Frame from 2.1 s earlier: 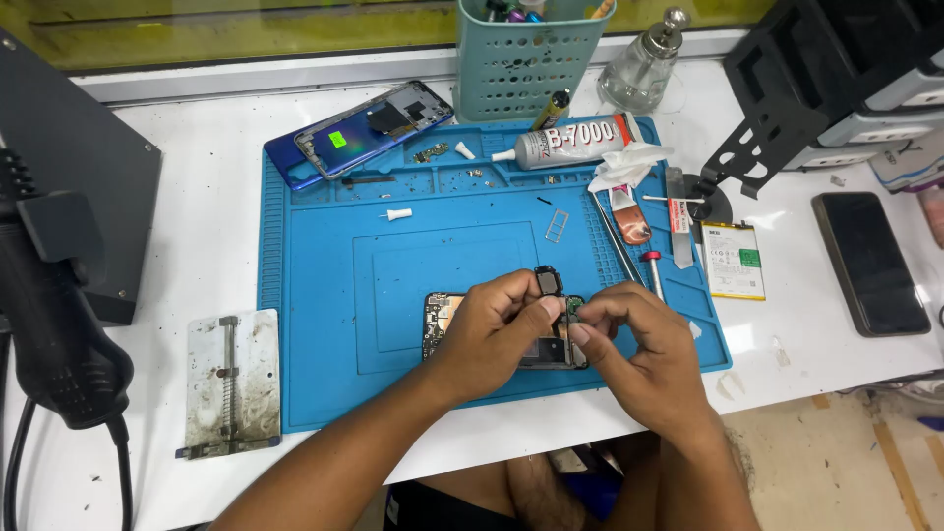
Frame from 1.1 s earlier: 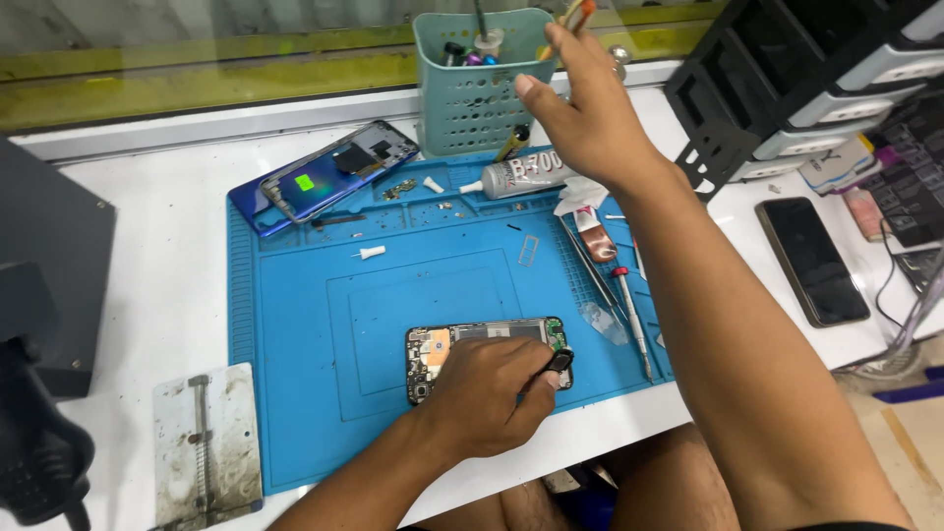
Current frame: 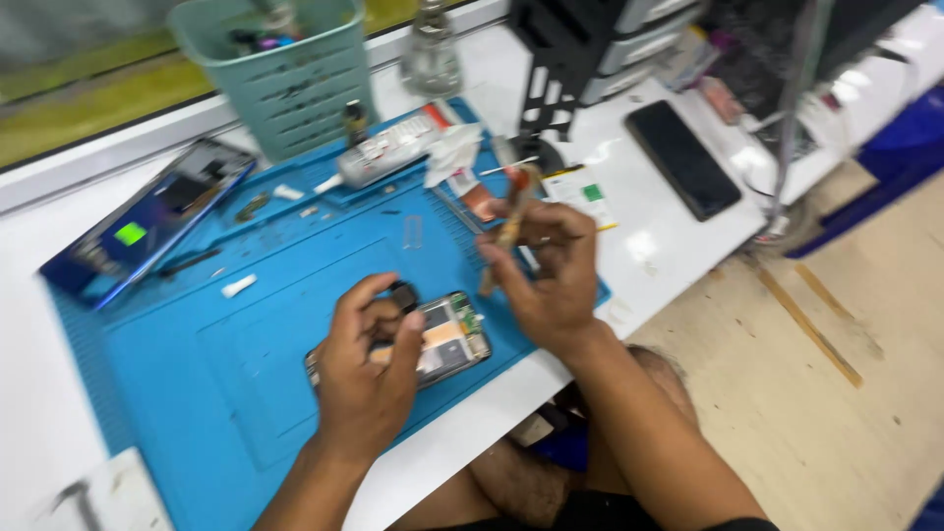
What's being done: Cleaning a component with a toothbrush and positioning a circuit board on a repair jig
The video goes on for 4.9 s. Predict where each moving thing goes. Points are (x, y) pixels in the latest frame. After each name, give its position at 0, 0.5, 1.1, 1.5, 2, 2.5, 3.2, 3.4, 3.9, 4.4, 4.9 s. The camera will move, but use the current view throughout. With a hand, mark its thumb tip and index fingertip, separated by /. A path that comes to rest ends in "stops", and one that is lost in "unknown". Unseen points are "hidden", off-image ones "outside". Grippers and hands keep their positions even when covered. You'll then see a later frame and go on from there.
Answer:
yellow-orange toothbrush: (506, 236) (608, 284) (588, 317) (566, 318) (567, 323) (562, 325) (591, 303) (573, 321) (577, 344) (589, 325) (588, 306)
small black phone speaker module: (403, 299) (509, 290) (519, 302) (505, 305) (492, 290) (496, 299) stops
left hand: (415, 317)/(391, 277) (499, 278)/(505, 254) (518, 289)/(527, 293) (507, 285)/(528, 284) (500, 270)/(497, 286) (505, 276)/(513, 291) (508, 280)/(503, 296) stops
right hand: (486, 251)/(529, 220) (599, 314)/(603, 272) (605, 350)/(587, 322) (583, 346)/(571, 312) (582, 351)/(569, 313) (573, 350)/(559, 322) (600, 333)/(593, 297) (584, 348)/(569, 316) (587, 373)/(569, 357) (599, 357)/(580, 318) (597, 335)/(586, 306)

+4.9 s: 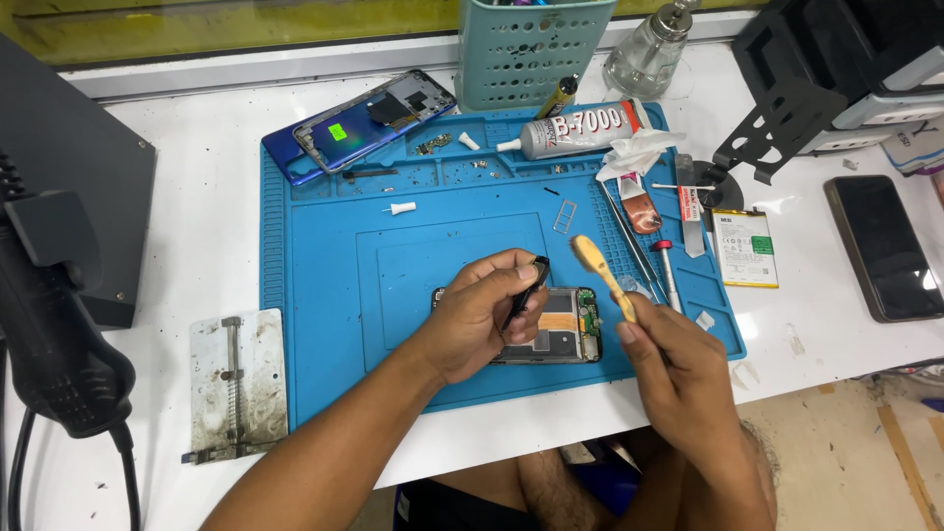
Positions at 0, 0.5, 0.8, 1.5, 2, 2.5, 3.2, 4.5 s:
yellow-orange toothbrush: (621, 299) (597, 323) (622, 302) (613, 315) (616, 327) (607, 307) (612, 304) (616, 308)
right hand: (626, 330)/(616, 300) (605, 352)/(583, 328) (622, 331)/(613, 295) (616, 346)/(608, 306) (618, 356)/(609, 319) (611, 333)/(609, 299) (617, 330)/(613, 302) (615, 333)/(605, 304)

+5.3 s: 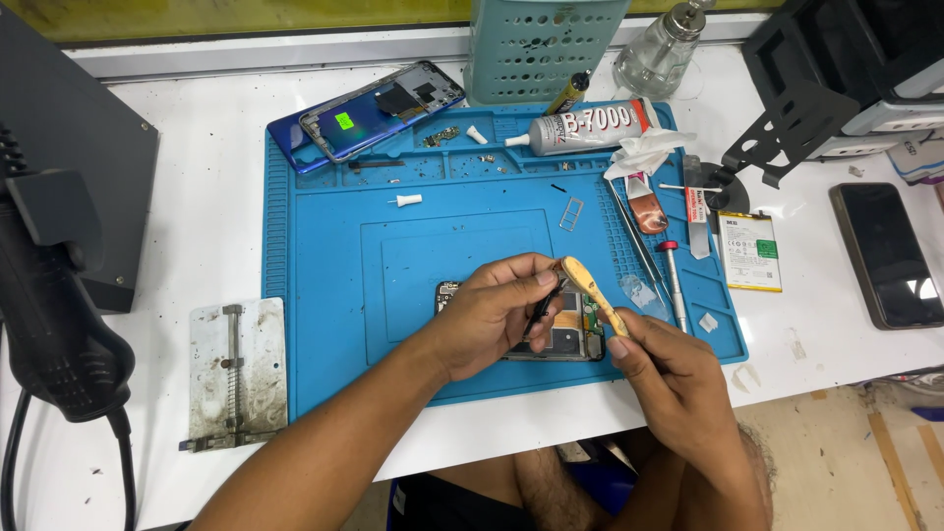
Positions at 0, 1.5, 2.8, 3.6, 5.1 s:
yellow-orange toothbrush: (612, 317) (601, 332) (606, 327) (603, 335) (617, 320)
left hand: (554, 276)/(574, 283) (547, 275)/(554, 286) (547, 277)/(561, 288) (550, 276)/(553, 289) (551, 274)/(552, 293)
right hand: (614, 344)/(596, 318) (606, 356)/(589, 321) (610, 352)/(597, 320) (609, 362)/(589, 338) (619, 347)/(602, 321)

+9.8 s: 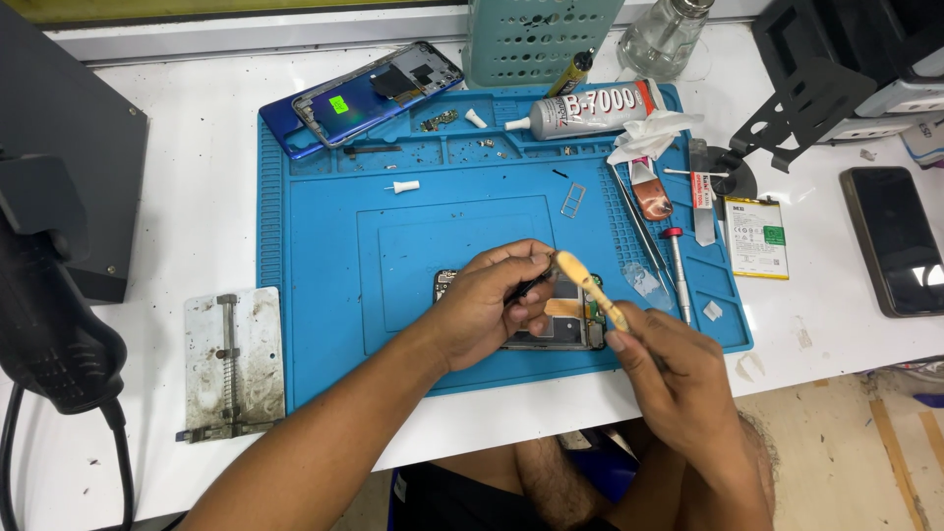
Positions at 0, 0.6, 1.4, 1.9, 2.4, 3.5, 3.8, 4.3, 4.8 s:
yellow-orange toothbrush: (612, 310) (612, 307) (615, 311) (606, 316) (615, 315) (600, 318) (606, 313) (595, 326) (619, 304)
right hand: (614, 339)/(604, 308) (615, 334)/(601, 309) (617, 338)/(605, 306) (612, 343)/(595, 317) (616, 343)/(605, 320) (604, 343)/(583, 311) (609, 335)/(594, 313) (600, 349)/(587, 318) (620, 331)/(610, 304)

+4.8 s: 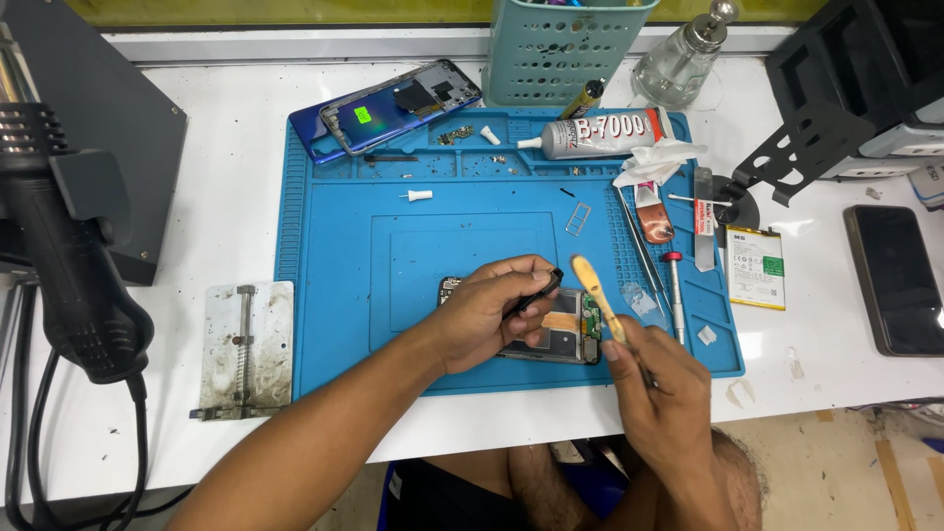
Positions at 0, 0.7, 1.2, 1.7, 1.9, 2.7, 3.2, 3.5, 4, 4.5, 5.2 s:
yellow-orange toothbrush: (612, 322) (603, 338) (593, 338) (627, 329) (606, 330) (620, 332) (596, 344) (597, 343) (605, 330) (625, 329) (621, 320)
right hand: (611, 348)/(604, 322) (603, 369)/(594, 339) (597, 362)/(585, 342) (623, 354)/(614, 322) (609, 357)/(595, 342) (624, 367)/(621, 315) (601, 377)/(594, 330) (604, 379)/(596, 329) (609, 367)/(609, 318) (626, 366)/(627, 316) (625, 356)/(626, 312)

